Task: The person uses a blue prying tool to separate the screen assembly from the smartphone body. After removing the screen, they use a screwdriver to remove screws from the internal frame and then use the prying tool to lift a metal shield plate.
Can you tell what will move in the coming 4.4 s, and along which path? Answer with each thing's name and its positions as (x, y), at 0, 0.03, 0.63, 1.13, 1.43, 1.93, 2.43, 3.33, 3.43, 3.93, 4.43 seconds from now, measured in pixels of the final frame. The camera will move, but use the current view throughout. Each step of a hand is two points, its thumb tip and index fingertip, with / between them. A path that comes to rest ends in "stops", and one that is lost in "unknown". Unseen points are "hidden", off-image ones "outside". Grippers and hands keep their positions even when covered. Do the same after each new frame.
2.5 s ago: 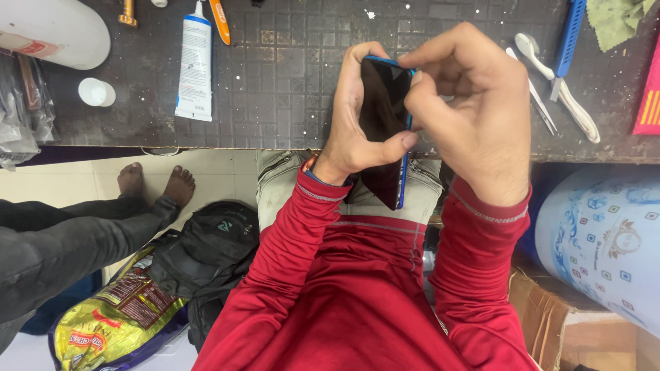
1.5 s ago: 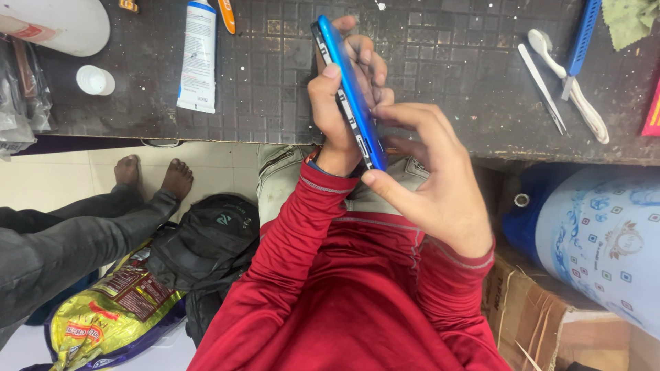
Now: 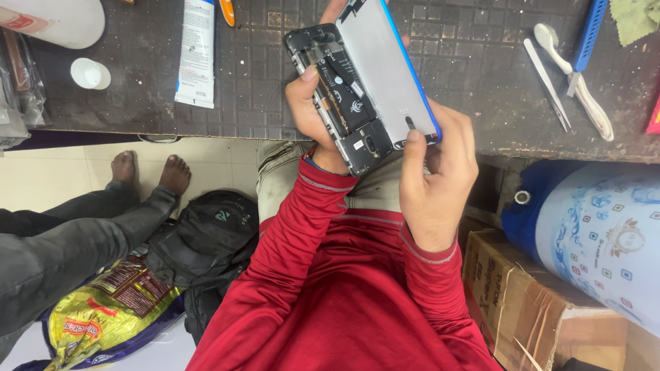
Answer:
black smartphone body: (341, 99) (340, 98) (336, 99) (317, 101) (316, 105) (316, 107) (335, 110) (356, 106) (365, 112) (468, 95) (421, 71)
blue phone cover with white inside: (389, 70) (390, 70) (429, 72) (477, 50) (469, 46) (482, 41) stops
left hand: (309, 75)/(348, 3) (307, 76)/(348, 3) (292, 78)/(360, 0) (285, 70)/(356, 4) (291, 75)/(356, 16) (291, 83)/(353, 24) (298, 84)/(371, 10) (324, 70)/(412, 10) (327, 61)/(411, 13) (418, 86)/(443, 61) (399, 72)/(402, 42)
right hand: (418, 131)/(425, 103) (420, 131)/(427, 102) (458, 128)/(466, 119) (495, 97)/(501, 80) (487, 93)/(490, 81) (492, 90)/(551, 74) (359, 179)/(395, 131) (365, 150)/(379, 143) (380, 149)/(390, 142) (520, 73)/(503, 57) (412, 114)/(437, 98)

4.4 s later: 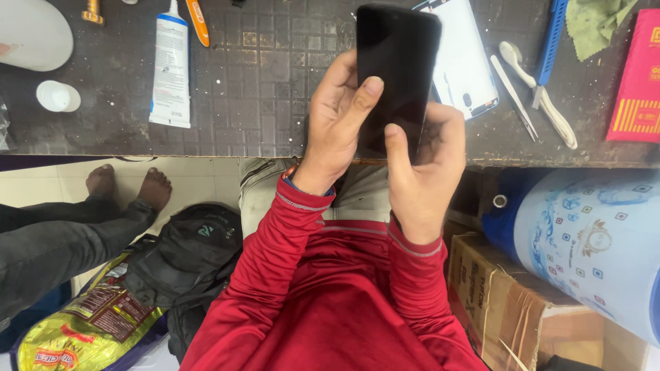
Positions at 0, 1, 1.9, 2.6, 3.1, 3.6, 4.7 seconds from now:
black smartphone body: (396, 85) (343, 103) stops
red precision screwdriver: hidden outside outside outside outside (449, 109) (413, 137)
left hand: (375, 86)/(377, 57) (348, 140)/(330, 55) (349, 130)/(332, 61) stops
right hand: (390, 126)/(413, 111) (365, 137)/(359, 112) unknown

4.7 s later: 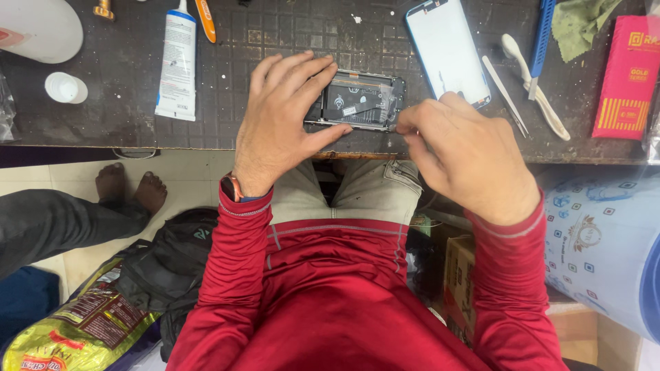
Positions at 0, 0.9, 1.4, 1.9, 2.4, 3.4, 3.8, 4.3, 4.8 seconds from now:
red precision screwdriver: (410, 131) (414, 125) (416, 126) (423, 128) (412, 128) (457, 114) (502, 120) (473, 128) (449, 129)
left hand: (347, 130)/(331, 64) (348, 131)/(331, 66) (346, 131)/(330, 66) (346, 130)/(330, 66) (346, 131)/(330, 66) (376, 137)/(365, 75) (423, 111)/(423, 98) (401, 94)/(403, 57) (365, 109)/(363, 86)
right hand: (409, 134)/(408, 124) (423, 136)/(413, 122) (417, 139)/(421, 120) (409, 139)/(424, 112) (413, 132)/(424, 115) (464, 112)/(486, 108) (515, 122)/(540, 108) (438, 124)/(523, 118) (422, 128)/(492, 113)

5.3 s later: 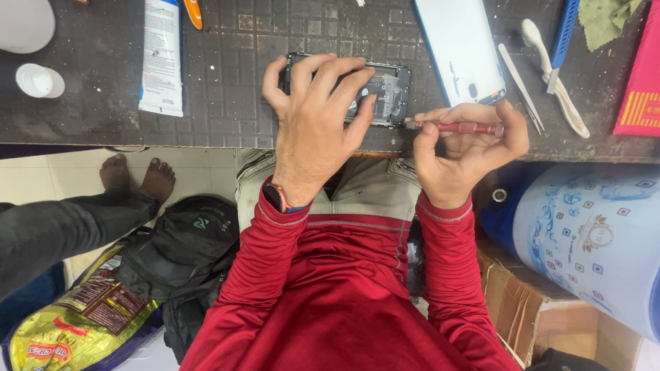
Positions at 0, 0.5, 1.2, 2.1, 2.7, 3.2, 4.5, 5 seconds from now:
red precision screwdriver: (459, 128) (445, 132) (424, 126) (419, 124) (415, 125) (422, 125) (422, 125) (473, 106)
left hand: (371, 99)/(368, 73) (371, 99)/(369, 73) (369, 100)/(366, 73) (364, 97)/(362, 73) (364, 98)/(363, 73) (363, 99)/(363, 73) (363, 98)/(362, 74) (381, 109)/(376, 81)
right hand: (430, 123)/(501, 110) (419, 121)/(460, 114) (426, 138)/(427, 120) (418, 131)/(425, 107) (425, 141)/(418, 122) (416, 139)/(427, 116) (426, 123)/(444, 111) (473, 108)/(491, 99)

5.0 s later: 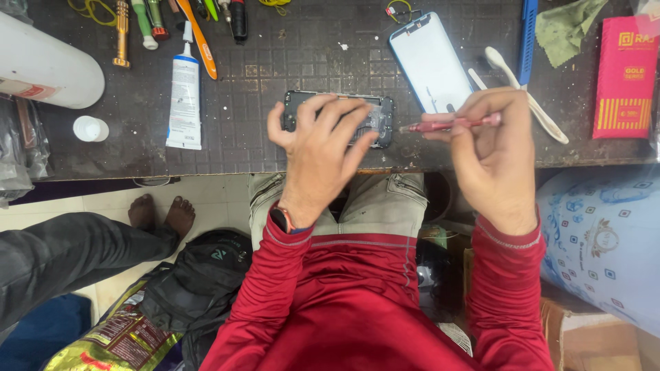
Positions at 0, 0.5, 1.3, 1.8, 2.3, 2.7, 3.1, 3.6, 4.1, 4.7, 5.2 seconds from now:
red precision screwdriver: (456, 124) (512, 115) (442, 126) (423, 127) (403, 132) (410, 125) (412, 128) (414, 125) (417, 122) (475, 104) (533, 106)
left hand: (375, 134)/(368, 110) (418, 123)/(416, 112) (361, 114)/(358, 103) (364, 115)/(361, 106) (365, 115)/(361, 104) (365, 115)/(363, 104) (365, 114)/(363, 104) (364, 115)/(363, 105) (366, 116)/(363, 104) (396, 128)/(381, 111) (429, 115)/(426, 110)
right hand: (457, 126)/(471, 116) (523, 111)/(547, 102) (412, 131)/(477, 104) (403, 128)/(433, 110) (413, 140)/(409, 127) (421, 134)/(414, 121) (419, 135)/(413, 118) (417, 139)/(411, 112) (414, 133)/(425, 108) (482, 102)/(499, 89) (541, 103)/(561, 104)

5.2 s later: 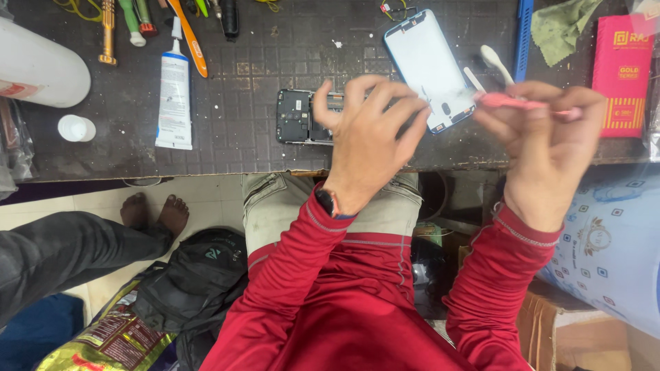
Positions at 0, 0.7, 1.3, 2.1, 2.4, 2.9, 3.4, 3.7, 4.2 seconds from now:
red precision screwdriver: (528, 105) (453, 112) (429, 113) (395, 109) (396, 111) (398, 113) stops
left hand: (424, 113)/(421, 108) (347, 99)/(344, 91) (355, 103)/(351, 96) (353, 105)/(349, 98) (351, 109)/(348, 100) (352, 108)/(348, 99) (351, 107)/(348, 99) (349, 108)/(345, 99) (348, 112)/(345, 104)
right hand: (536, 102)/(556, 103) (427, 110)/(491, 90) (406, 113)/(443, 89) (402, 115)/(401, 107) (397, 114)/(404, 108) (393, 117)/(401, 107) (393, 113)/(402, 101) (399, 127)/(405, 111) (400, 129)/(403, 106)

